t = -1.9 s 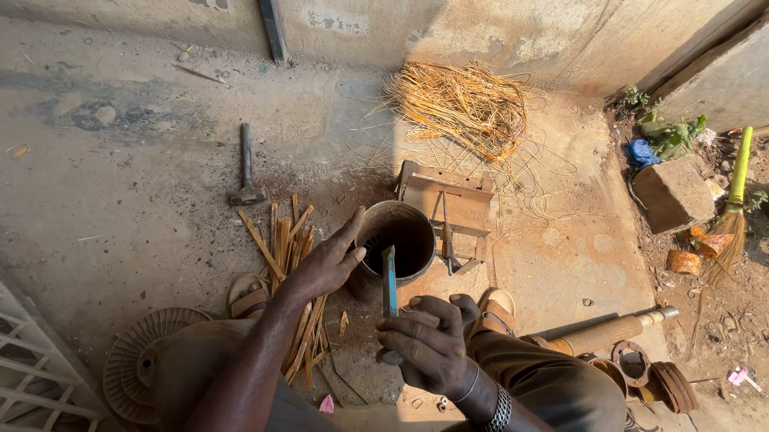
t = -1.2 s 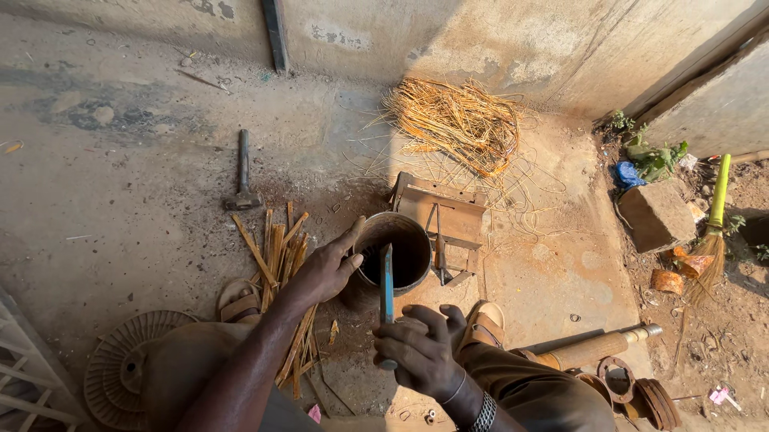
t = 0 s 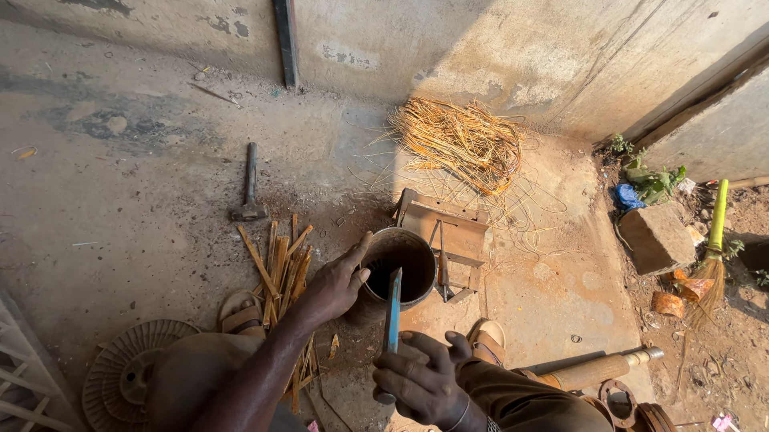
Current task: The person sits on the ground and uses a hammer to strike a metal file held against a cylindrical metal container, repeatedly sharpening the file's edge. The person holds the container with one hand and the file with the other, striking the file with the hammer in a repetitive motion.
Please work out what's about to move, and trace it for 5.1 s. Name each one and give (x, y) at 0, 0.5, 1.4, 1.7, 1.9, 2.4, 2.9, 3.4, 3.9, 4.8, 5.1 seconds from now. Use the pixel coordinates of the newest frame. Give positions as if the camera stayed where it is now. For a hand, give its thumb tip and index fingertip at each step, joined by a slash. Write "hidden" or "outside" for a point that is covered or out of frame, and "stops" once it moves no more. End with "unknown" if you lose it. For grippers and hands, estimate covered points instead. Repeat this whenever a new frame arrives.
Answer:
blue metal chisel: (392, 326) (402, 287) (411, 279) (420, 281) (424, 266) (448, 286) (451, 269) (450, 251) (462, 255) (468, 238) (465, 237)
rusty metal cylinder: (395, 270) (399, 251) (411, 250) (415, 250) (415, 249) (425, 245) (434, 241) (440, 240) (441, 233) (446, 224) (447, 222)
left hand: (371, 272)/(364, 229) (374, 253)/(367, 214) (386, 251)/(379, 213) (389, 252)/(383, 215) (392, 251)/(386, 214) (404, 244)/(398, 209) (411, 243)/(407, 210) (419, 240)/(414, 208) (418, 234)/(414, 203) (424, 225)/(421, 195) (425, 222)/(421, 192)
right hand: (378, 368)/(375, 356) (389, 322)/(393, 312) (397, 314)/(402, 302) (412, 313)/(417, 304) (429, 304)/(429, 295) (441, 314)/(444, 306) (447, 300)/(449, 293) (458, 287)/(459, 280) (455, 284)/(464, 275) (467, 264)/(470, 258) (463, 262)/(465, 257)

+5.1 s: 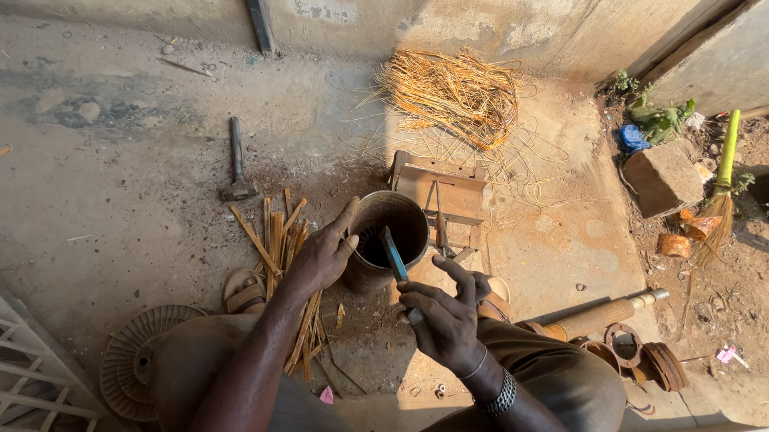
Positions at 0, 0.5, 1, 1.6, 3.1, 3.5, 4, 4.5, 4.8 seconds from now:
blue metal chisel: (399, 269) (393, 245) (396, 261) (394, 266) (406, 257) (401, 234) (405, 243) (403, 235) (405, 227)
rusty metal cylinder: (388, 234) (386, 227) (384, 225) (384, 226) (391, 228) (394, 220) (392, 214) stops
left hand: (358, 239)/(351, 197) (357, 232)/(350, 193) (354, 228)/(346, 187) (354, 230)/(345, 189) (359, 233)/(350, 190) (361, 224)/(353, 185) (361, 218)/(352, 177) stops
right hand: (399, 307)/(401, 299) (403, 285)/(404, 274) (396, 285)/(399, 279) (394, 295)/(396, 289) (413, 289)/(420, 281) (414, 274)/(418, 264) (401, 270)/(411, 261) (409, 256)/(416, 246) (413, 251)/(419, 237)

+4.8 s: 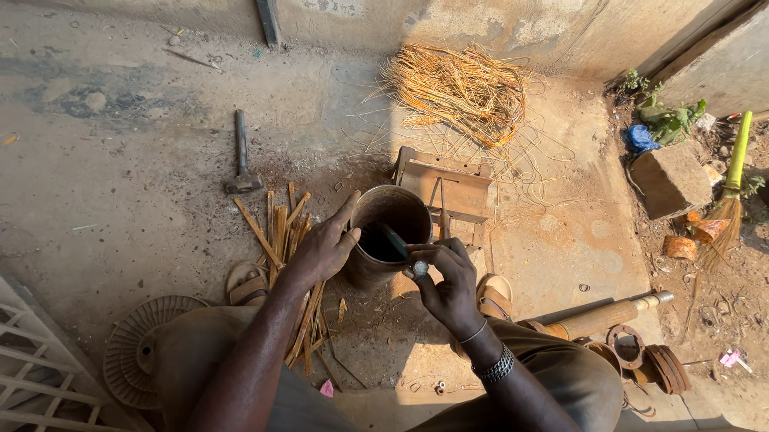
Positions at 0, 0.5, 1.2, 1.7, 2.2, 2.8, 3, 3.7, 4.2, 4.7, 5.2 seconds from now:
blue metal chisel: (400, 246) (409, 247) (422, 242) (410, 231) (406, 230) (404, 230) (410, 216) (411, 234) (401, 216) (405, 223) (399, 209)
rusty metal cylinder: (390, 228) (391, 224) (392, 219) (392, 218) (391, 218) (388, 217) (388, 216) (387, 217) (386, 208) stops
left hand: (361, 232)/(353, 191) (360, 229)/(351, 189) (360, 222)/(352, 185) (361, 222)/(353, 182) (360, 222)/(350, 183) (355, 220)/(349, 181) (356, 219)/(351, 182) (359, 219)/(353, 185) (357, 210)/(352, 176) stops
right hand: (408, 271)/(414, 258) (423, 266)/(430, 254) (425, 256)/(433, 248) (424, 255)/(434, 242) (419, 248)/(434, 241) (419, 234)/(433, 231) (417, 224)/(435, 226) (410, 242)/(421, 242) (407, 231)/(419, 232) (411, 229)/(422, 230) (407, 221)/(419, 221)

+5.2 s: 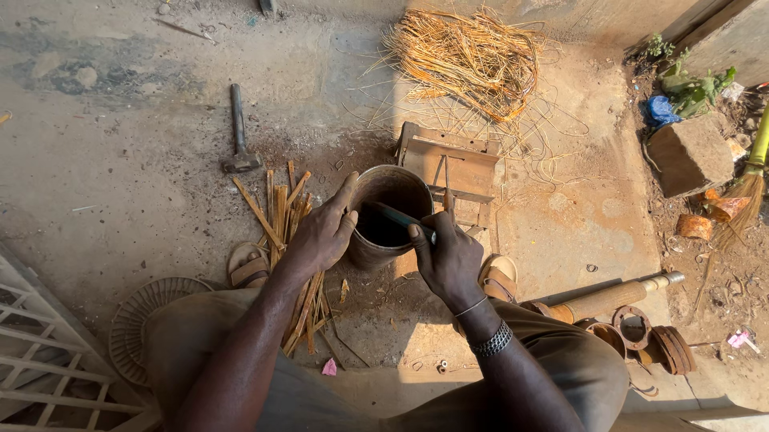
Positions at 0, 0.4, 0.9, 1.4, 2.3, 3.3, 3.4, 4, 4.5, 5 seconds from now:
blue metal chisel: (404, 220) (426, 241) (408, 227) (401, 221) (405, 225) (407, 224) (410, 237) (406, 240) (395, 225) (396, 245)
left hand: (357, 216)/(347, 174) (359, 216)/(350, 175) (359, 213)/(350, 171) (361, 210)/(350, 165) (365, 213)/(354, 170) (374, 209)/(354, 176) (374, 212)/(354, 177) (376, 224)/(348, 179) stops
right hand: (414, 234)/(428, 233) (444, 261)/(455, 260) (416, 240)/(427, 240) (414, 235)/(422, 235) (415, 245)/(423, 236) (406, 266)/(415, 253) (402, 268)/(415, 253) (402, 268)/(407, 257) (404, 259)/(405, 247) (394, 275)/(398, 261)

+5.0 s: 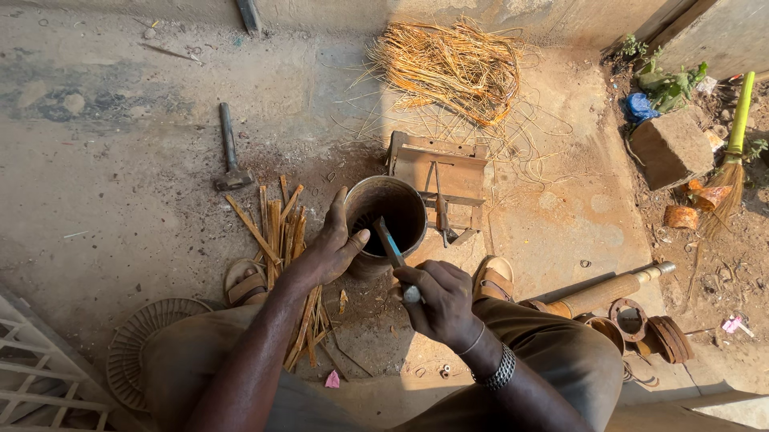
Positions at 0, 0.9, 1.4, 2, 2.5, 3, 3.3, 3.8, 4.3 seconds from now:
blue metal chisel: (395, 254) (397, 245) (402, 278) (396, 282) (405, 259) (424, 241) (431, 249) (422, 242) (436, 264)
rusty metal cylinder: (384, 220) (392, 218) (395, 222) (394, 227) (396, 234) (406, 226) (416, 231) (417, 208) (415, 214)
left hand: (368, 231)/(338, 189) (371, 227)/(348, 187) (376, 233)/(349, 190) (376, 240)/(348, 196) (369, 208)/(364, 183) (434, 191)/(428, 186) (435, 200)/(430, 194) (431, 164)/(419, 161) (392, 185)/(392, 172)
right hand: (395, 285)/(398, 271) (400, 307)/(401, 288) (398, 323)/(394, 311) (394, 323)/(388, 312) (399, 300)/(393, 285) (407, 292)/(401, 278) (416, 299)/(414, 295) (426, 283)/(416, 270) (429, 300)/(433, 291)

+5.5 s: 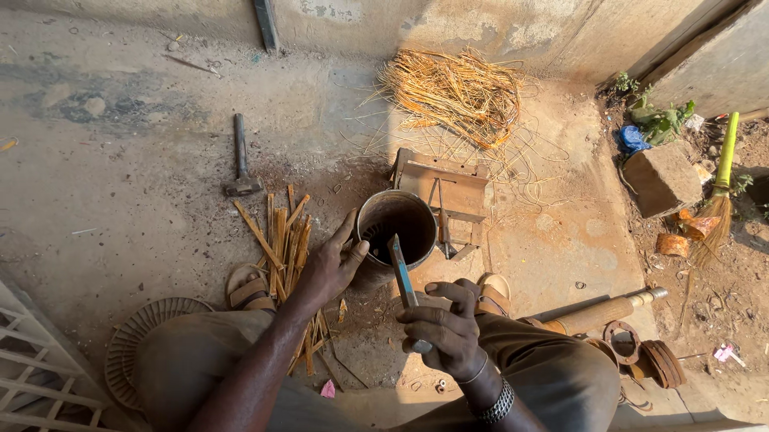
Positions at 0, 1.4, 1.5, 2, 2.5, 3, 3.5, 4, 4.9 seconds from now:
blue metal chisel: (406, 288) (411, 255) (411, 253) (411, 251) (418, 283) (420, 270) (418, 253) (431, 279) (440, 277)
rusty metal cylinder: (395, 233) (404, 231) (405, 232) (404, 229) (405, 228) (405, 229) (407, 230) (409, 232) (417, 229)
left hand: (367, 244)/(348, 207) (379, 241)/(359, 208) (378, 240)/(358, 207) (379, 238)/(358, 207) (378, 236)/(357, 204) (379, 237)/(357, 205) (380, 239)/(359, 207) (383, 237)/(362, 205) (390, 238)/(368, 205)
right hand: (395, 329)/(403, 318) (419, 284)/(417, 269) (409, 293)/(412, 278) (398, 313)/(409, 297) (407, 332)/(415, 312) (413, 318)/(421, 298) (413, 309)/(420, 294) (423, 316)/(430, 299) (433, 315)/(437, 301)

